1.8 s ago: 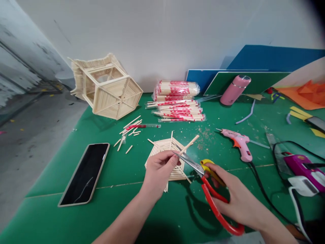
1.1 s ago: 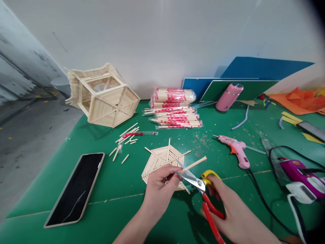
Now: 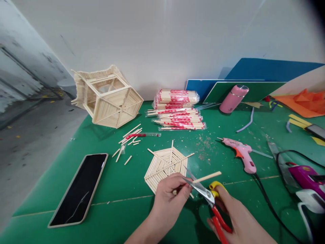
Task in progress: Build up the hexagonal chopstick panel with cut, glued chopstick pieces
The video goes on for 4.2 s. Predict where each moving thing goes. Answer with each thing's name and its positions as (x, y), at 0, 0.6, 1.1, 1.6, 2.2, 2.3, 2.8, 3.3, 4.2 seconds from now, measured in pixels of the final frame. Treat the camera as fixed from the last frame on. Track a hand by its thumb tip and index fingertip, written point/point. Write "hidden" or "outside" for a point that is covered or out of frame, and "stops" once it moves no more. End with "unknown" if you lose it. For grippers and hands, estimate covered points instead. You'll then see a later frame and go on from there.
left hand: (191, 184)/(197, 189) (190, 188)/(198, 193) (190, 188)/(198, 192) (187, 191)/(196, 191) (186, 190)/(195, 192) (186, 190)/(195, 191) (190, 192)/(198, 197) (190, 192)/(197, 198) (185, 192)/(196, 196)
right hand: (212, 218)/(208, 192) (212, 223)/(206, 198) (207, 220)/(208, 195) (203, 219)/(201, 193) (206, 217)/(203, 200) (206, 214)/(203, 199) (207, 221)/(205, 188) (207, 221)/(203, 201) (204, 222)/(203, 194)

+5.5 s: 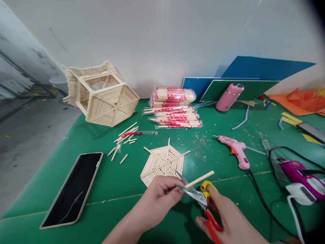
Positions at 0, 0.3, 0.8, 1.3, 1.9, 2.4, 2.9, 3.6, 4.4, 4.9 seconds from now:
scissors with red and yellow handles: (204, 202) (204, 202) (204, 204) (205, 203) (204, 200) (205, 209) (206, 200) (213, 164) stops
wooden chopstick piece: (196, 181) (198, 183) (196, 183) (198, 185) (195, 180) (196, 188) (200, 182) (144, 157) (179, 174) (173, 181)
left hand: (188, 190)/(192, 200) (184, 191)/(192, 201) (186, 194)/(191, 202) (188, 197)/(191, 208) (187, 188)/(191, 195) (188, 200)/(188, 208) (192, 191)/(192, 206) (143, 171)/(146, 171) (168, 189)/(170, 196) (163, 192)/(170, 190)
right hand: (199, 218)/(198, 196) (202, 222)/(200, 188) (200, 222)/(199, 199) (202, 225)/(200, 191) (201, 219)/(201, 195) (202, 227)/(199, 201) (204, 218)/(201, 191) (212, 172)/(219, 160) (189, 193)/(188, 198) (180, 185)/(175, 188)

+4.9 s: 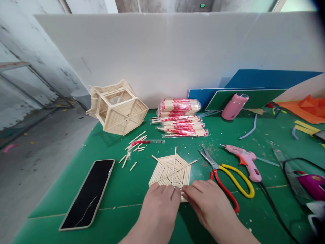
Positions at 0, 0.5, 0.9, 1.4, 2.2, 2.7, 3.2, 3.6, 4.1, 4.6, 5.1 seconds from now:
wooden chopstick piece: (181, 190) (184, 189) (184, 193) (184, 194) (184, 194) (185, 193) (184, 189) (184, 186) (182, 191) (189, 220) (188, 221)
left hand: (172, 200)/(178, 199) (174, 196)/(180, 198) (174, 199)/(180, 204) (174, 200)/(180, 204) (174, 199)/(180, 205) (176, 199)/(182, 204) (175, 195)/(180, 199) (175, 192)/(180, 195) (179, 194)/(179, 206) (186, 220)/(184, 239) (187, 219)/(186, 240)
right hand: (188, 193)/(184, 197) (191, 191)/(187, 196) (190, 196)/(187, 201) (189, 195)/(185, 200) (189, 195)/(186, 198) (191, 194)/(187, 198) (190, 191)/(187, 195) (189, 187)/(188, 193) (190, 195)/(187, 198) (192, 223)/(196, 239) (192, 222)/(193, 240)

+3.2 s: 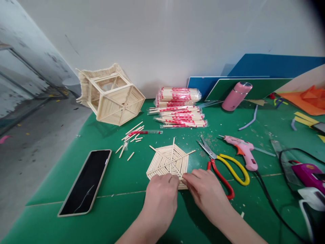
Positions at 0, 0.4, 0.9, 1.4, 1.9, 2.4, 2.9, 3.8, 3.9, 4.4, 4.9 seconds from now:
wooden chopstick piece: (181, 178) (181, 175) (179, 179) (185, 207) (185, 208) (192, 202) (204, 173) (176, 192) (177, 192) stops
longer wooden chopstick piece: hidden hidden hidden hidden hidden (182, 205) (159, 183) (135, 160) stops
left hand: (171, 184)/(177, 187) (172, 181)/(177, 184) (176, 183)/(175, 194) (182, 207)/(180, 223) (183, 206)/(182, 224) (182, 203)/(182, 218) (143, 156)/(144, 154) (170, 198)/(173, 193) (170, 198)/(172, 192) (170, 198)/(172, 191) (173, 194)/(175, 195)
right hand: (187, 180)/(184, 183) (186, 176)/(185, 181) (187, 183)/(184, 187) (189, 209)/(192, 224) (189, 209)/(189, 224) (193, 201)/(188, 216) (207, 178)/(200, 171) (184, 194)/(183, 192) (186, 192)/(184, 193) stops

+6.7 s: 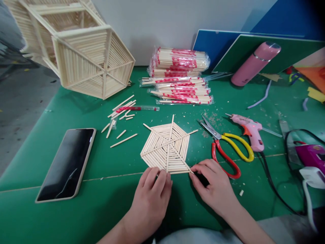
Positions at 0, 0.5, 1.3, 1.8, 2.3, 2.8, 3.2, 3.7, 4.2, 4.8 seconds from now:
wooden chopstick piece: (179, 172) (179, 172) (181, 172) (181, 171) (180, 171) (180, 171) (179, 172) (183, 171) (183, 173) (188, 178)
left hand: (168, 184)/(171, 177) (170, 184)/(172, 177) (171, 181)/(175, 173) (171, 182)/(175, 173) (171, 180)/(175, 175) (173, 181)/(177, 176) (166, 187)/(169, 188) (177, 180)/(180, 173) (176, 181)/(179, 177) (178, 179)/(178, 183)
right hand: (194, 174)/(191, 172) (195, 176)/(189, 171) (193, 174)/(189, 172) (192, 174)/(190, 175) (193, 175)/(190, 173) (193, 175)/(190, 175) (193, 175)/(189, 173) (194, 176)/(190, 172) (196, 176)/(192, 172) (251, 141)/(259, 134)

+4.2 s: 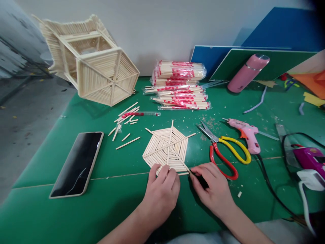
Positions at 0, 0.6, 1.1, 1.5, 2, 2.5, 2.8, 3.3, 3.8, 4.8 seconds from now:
wooden chopstick piece: (182, 174) (187, 179) (171, 192) (159, 176) (163, 172) (164, 178) (164, 181) (165, 186) stops
pink hot glue gun: (248, 131) (250, 132) (257, 128) (246, 135) (220, 172) (218, 173) (211, 178) (206, 179) stops
left hand: (176, 180)/(178, 178) (177, 179)/(178, 183) (164, 197)/(168, 203) (160, 179)/(162, 188) (158, 179)/(164, 172) (158, 180)/(164, 177) (157, 181)/(163, 178) (158, 184)/(163, 181) stops
right hand: (194, 176)/(191, 173) (246, 143)/(254, 137) (253, 137)/(257, 136) (245, 150)/(241, 146) (221, 187)/(212, 183) (219, 188)/(212, 188) (215, 194)/(207, 187) (211, 195)/(203, 182) (209, 196)/(211, 204) (209, 195)/(207, 196)

